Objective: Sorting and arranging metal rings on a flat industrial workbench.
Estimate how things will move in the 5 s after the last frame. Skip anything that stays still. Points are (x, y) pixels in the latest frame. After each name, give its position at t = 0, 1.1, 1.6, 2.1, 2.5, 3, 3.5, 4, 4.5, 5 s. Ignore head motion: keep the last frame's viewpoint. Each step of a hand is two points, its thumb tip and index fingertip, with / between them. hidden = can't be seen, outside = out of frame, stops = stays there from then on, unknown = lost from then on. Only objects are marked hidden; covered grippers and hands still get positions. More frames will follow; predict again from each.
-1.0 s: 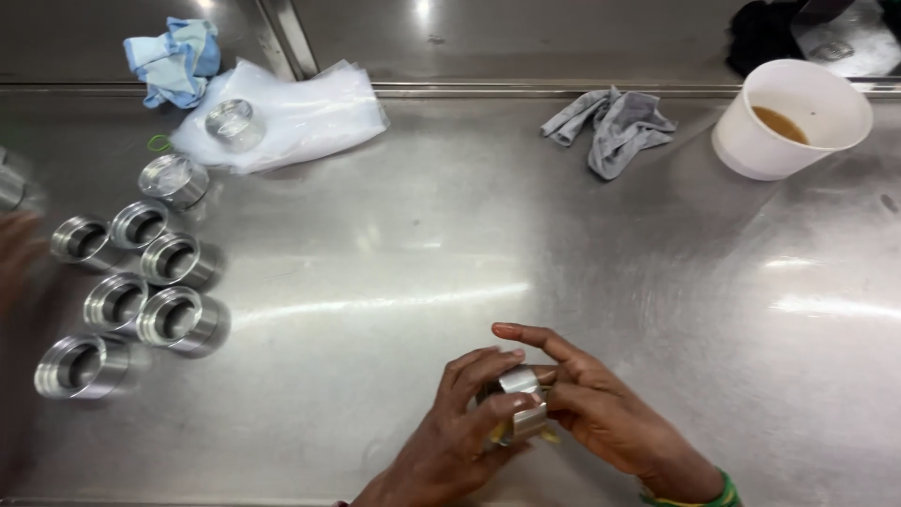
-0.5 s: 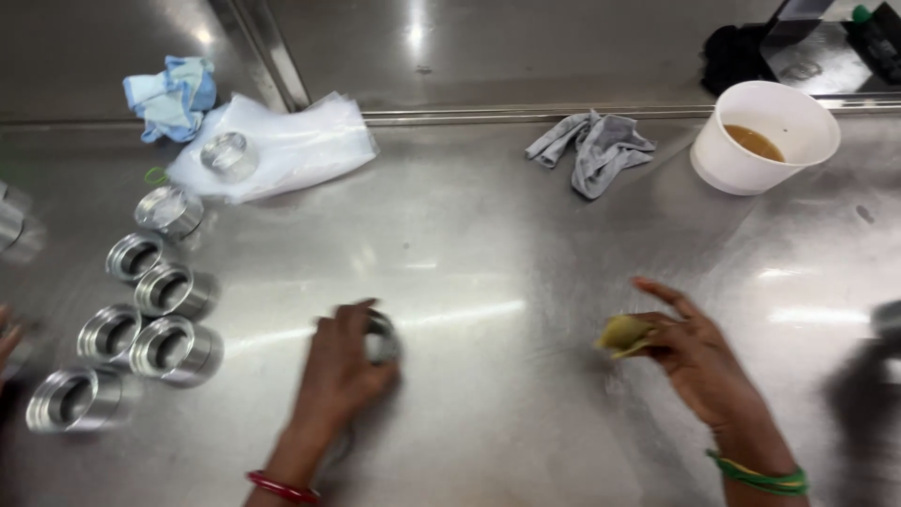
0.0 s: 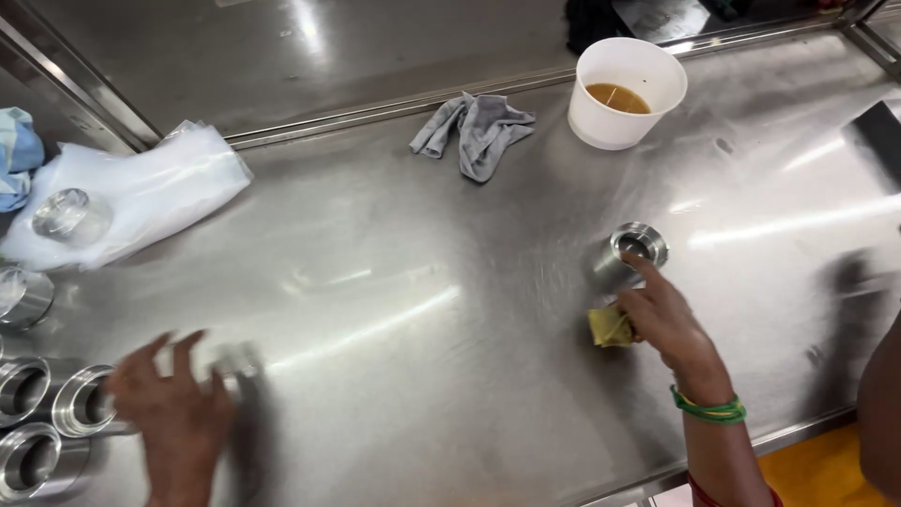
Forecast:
steel ring: (635, 251) (410, 449) (423, 441) (275, 361) (157, 331) (53, 357) stops
steel ring: hidden hidden hidden hidden (756, 268) (716, 267) (375, 365) (426, 445) (415, 423) (232, 384)
small yellow cloth: (610, 327) (470, 465) (478, 463) (553, 316) (635, 311) (676, 323) (534, 366) (433, 442) (421, 439) (584, 326)
left hand: (219, 372)/(203, 341) (467, 462)/(430, 389) (477, 476)/(446, 390) (322, 366)/(282, 320) (201, 326)/(123, 329) (276, 340)/(239, 313) (408, 393)/(398, 324) (469, 470)/(432, 390) (468, 451)/(425, 376) (258, 402)/(220, 360)
right hand: (631, 295)/(641, 257) (456, 413)/(421, 366) (465, 408)/(434, 360) (571, 312)/(553, 285) (659, 288)/(652, 271) (671, 299)/(706, 262) (545, 355)/(536, 338) (464, 420)/(439, 359) (457, 410)/(417, 367) (604, 325)/(594, 283)

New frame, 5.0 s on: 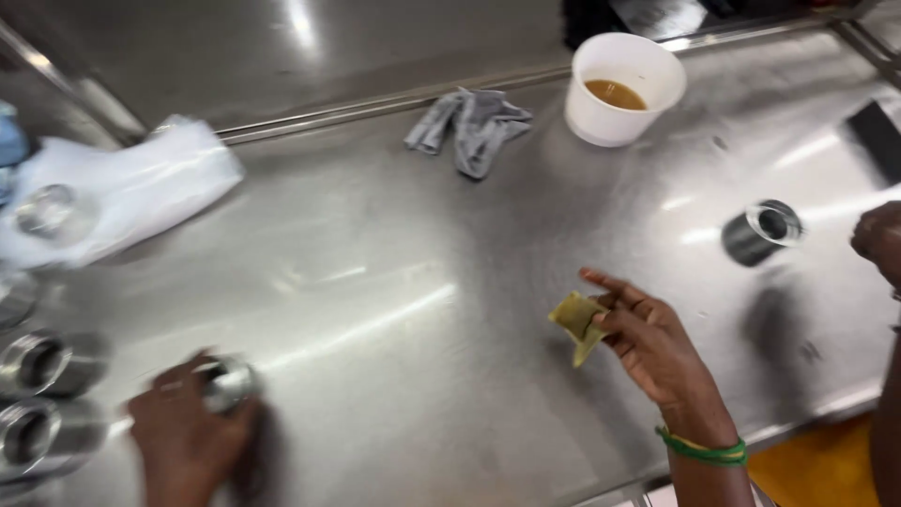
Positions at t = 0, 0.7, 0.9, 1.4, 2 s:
steel ring: (225, 384) (83, 406) stops
steel ring: (762, 232) (616, 275) (449, 337) (397, 439) (408, 420)
small yellow cloth: (579, 323) (625, 350) (591, 353) (413, 451) (423, 420)
left hand: (251, 401)/(212, 360) (375, 392)/(352, 334) (424, 417)/(406, 314) (424, 417)/(415, 389) (470, 458)/(423, 370)
right hand: (599, 321)/(589, 279) (630, 323)/(624, 277) (591, 337)/(564, 305) (433, 431)/(413, 360) (467, 403)/(428, 342)

